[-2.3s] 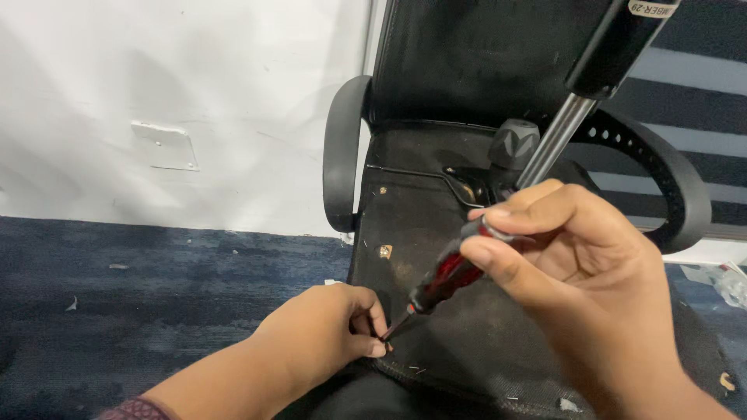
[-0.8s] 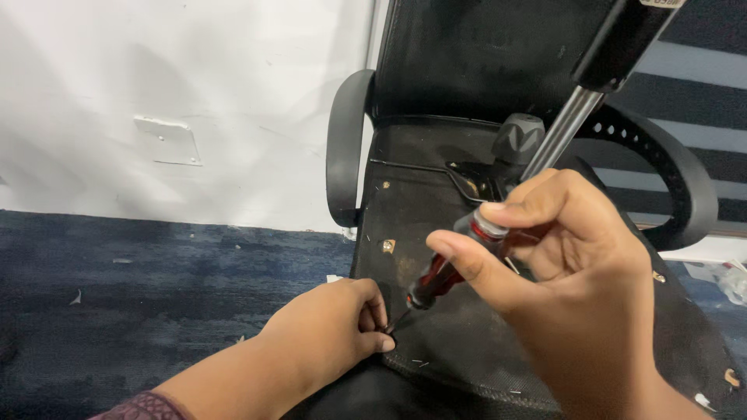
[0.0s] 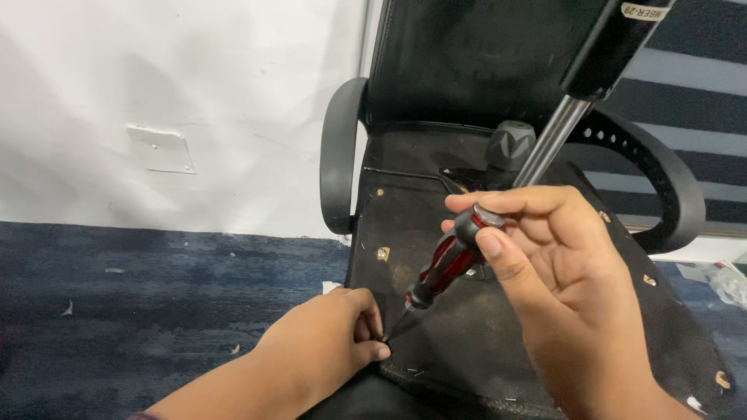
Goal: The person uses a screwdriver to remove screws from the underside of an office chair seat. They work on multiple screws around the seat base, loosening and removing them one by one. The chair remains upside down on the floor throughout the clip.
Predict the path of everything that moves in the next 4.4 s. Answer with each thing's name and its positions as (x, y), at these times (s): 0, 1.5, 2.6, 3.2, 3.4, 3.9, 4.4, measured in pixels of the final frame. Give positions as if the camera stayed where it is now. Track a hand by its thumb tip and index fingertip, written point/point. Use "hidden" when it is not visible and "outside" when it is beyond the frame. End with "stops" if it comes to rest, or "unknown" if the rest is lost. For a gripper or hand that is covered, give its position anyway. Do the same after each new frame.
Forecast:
red and black screwdriver: (441, 271) (435, 272) (424, 277) (430, 277) (428, 281) (426, 284) (420, 280)
right hand: (489, 235)/(485, 207) (487, 253)/(487, 205) (432, 262)/(466, 223) (450, 269)/(485, 214) (432, 273)/(476, 231) (451, 271)/(466, 234) (444, 255)/(422, 218)

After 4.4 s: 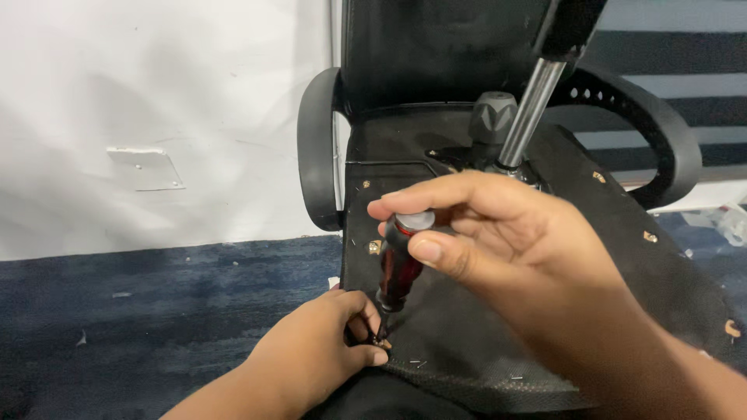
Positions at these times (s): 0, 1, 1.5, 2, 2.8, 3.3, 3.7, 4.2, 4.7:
red and black screwdriver: (397, 274) (385, 289) (385, 287) (404, 288) (495, 326) (589, 270) (538, 272) (520, 267) (523, 264)
left hand: (388, 361)/(369, 339) (384, 360)/(362, 339) (384, 358)/(367, 341) (385, 347)/(372, 332) (386, 349)/(371, 333) (385, 341)/(369, 336) (378, 342)/(364, 339) (379, 343)/(367, 338) (372, 345)/(369, 331)
right hand: (419, 246)/(393, 209) (375, 296)/(391, 252) (355, 290)/(401, 248) (373, 279)/(424, 257) (429, 337)/(422, 342) (533, 259)/(532, 243) (504, 278)/(514, 253) (486, 264)/(514, 253) (516, 265)/(512, 249)

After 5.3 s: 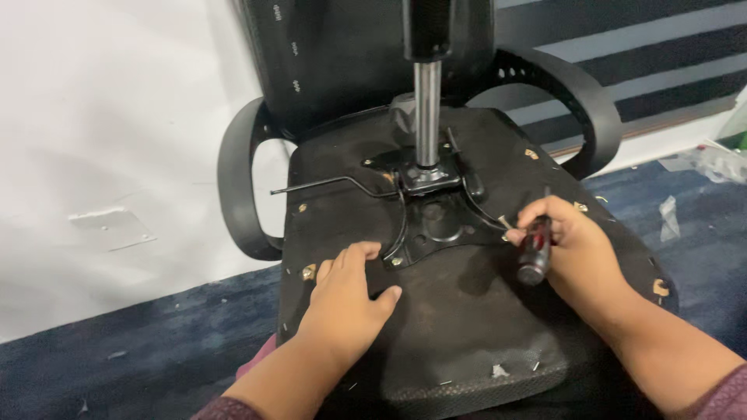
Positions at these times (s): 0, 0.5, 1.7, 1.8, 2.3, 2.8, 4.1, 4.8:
red and black screwdriver: (538, 240) (527, 247) (530, 249) (542, 250) (584, 290) outside outside outside
small metal screw: (505, 223) (496, 231) (502, 226) (509, 227) (547, 265) (598, 258) hidden (691, 267)
left hand: (396, 291)/(375, 244) (399, 242)/(391, 228) (426, 254)/(423, 236) (455, 250)/(443, 236) (526, 248)/(525, 251) (571, 248)/(552, 244) (676, 279)/(659, 274) (666, 282)/(644, 278)
right hand: (509, 237)/(518, 227) (506, 246)/(506, 235) (509, 249)/(514, 233) (519, 249)/(526, 234) (546, 289)/(553, 272) (697, 205)/(656, 219) outside outside

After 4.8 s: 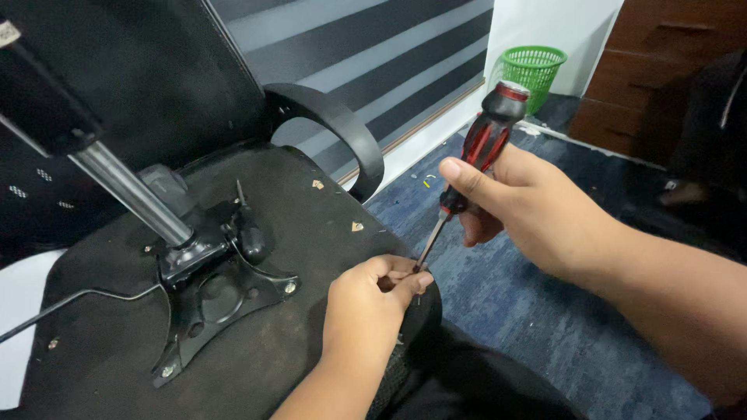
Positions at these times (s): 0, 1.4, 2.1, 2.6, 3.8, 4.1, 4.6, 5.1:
red and black screwdriver: (473, 163) (451, 166) (442, 175) (412, 187) (419, 200) (405, 200) (432, 187) (420, 187)
left hand: (429, 277)/(419, 278) (427, 282)/(422, 274) (423, 276)/(416, 273) (425, 275)/(412, 271) (424, 286)/(417, 273) (420, 286)/(417, 277) (423, 288)/(420, 276) (424, 293)/(404, 292)
right hand: (444, 158)/(461, 208) (430, 190)/(470, 210) (475, 115)/(439, 66) (435, 128)/(426, 106) (433, 144)/(430, 132) (430, 144)/(432, 133) (468, 118)/(441, 106) (464, 113)/(435, 112)

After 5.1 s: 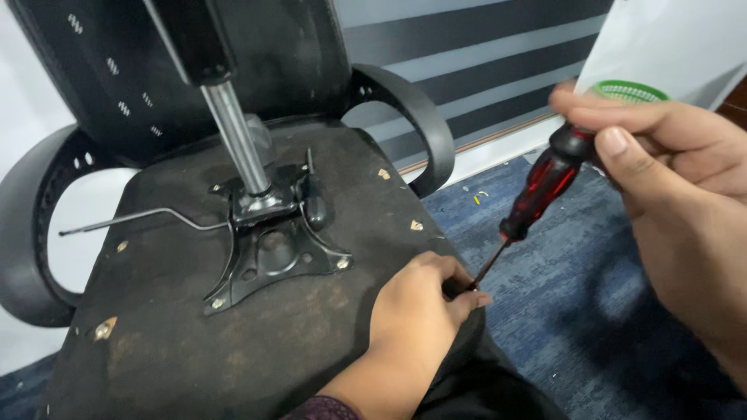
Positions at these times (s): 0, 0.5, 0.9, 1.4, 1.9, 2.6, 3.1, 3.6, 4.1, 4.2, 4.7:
red and black screwdriver: (537, 196) (530, 206) (528, 207) (542, 213) (565, 221) (549, 213) (550, 220) (555, 215) (543, 216) (543, 218) (531, 214)
left hand: (486, 302)/(463, 295) (486, 302)/(475, 284) (483, 301)/(477, 287) (478, 301)/(481, 286) (483, 303)/(481, 287) (477, 298)/(480, 285) (476, 303)/(482, 288) (477, 300)/(476, 290) (481, 303)/(485, 288) stops
right hand: (614, 134)/(579, 126) (592, 149)/(561, 132) (580, 158)/(562, 130) (578, 165)/(589, 136) (613, 149)/(604, 160) (617, 157)/(605, 146) (565, 178)/(572, 151) (616, 154)/(586, 138) (609, 167)/(592, 150) (588, 166)/(585, 147) (561, 184)/(578, 122)

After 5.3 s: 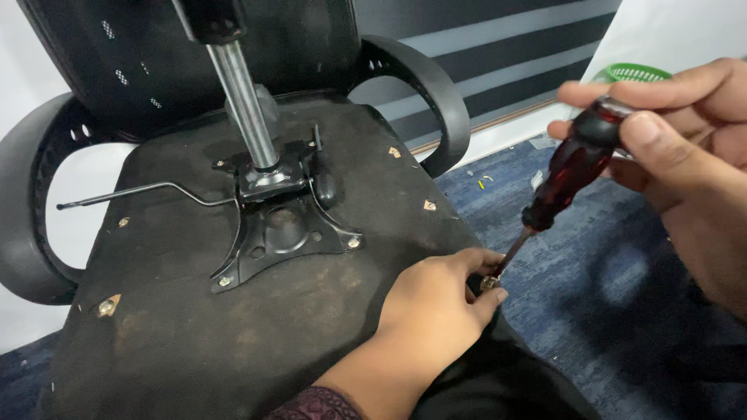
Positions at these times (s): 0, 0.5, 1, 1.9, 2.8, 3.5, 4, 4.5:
red and black screwdriver: (560, 182) (549, 190) (549, 197) (561, 180) (548, 187) (578, 194) (571, 194) (566, 193)
left hand: (506, 294)/(501, 260) (504, 287)/(500, 260) (506, 290)/(502, 263) (496, 288)/(497, 259) (491, 289)/(493, 263) (458, 281)/(456, 250) stops
right hand: (643, 122)/(631, 98) (624, 146)/(606, 110) (608, 159)/(605, 132) (639, 121)/(616, 109) (622, 130)/(597, 109) (644, 117)/(650, 114) (647, 124)/(650, 119) (632, 135)/(634, 117)

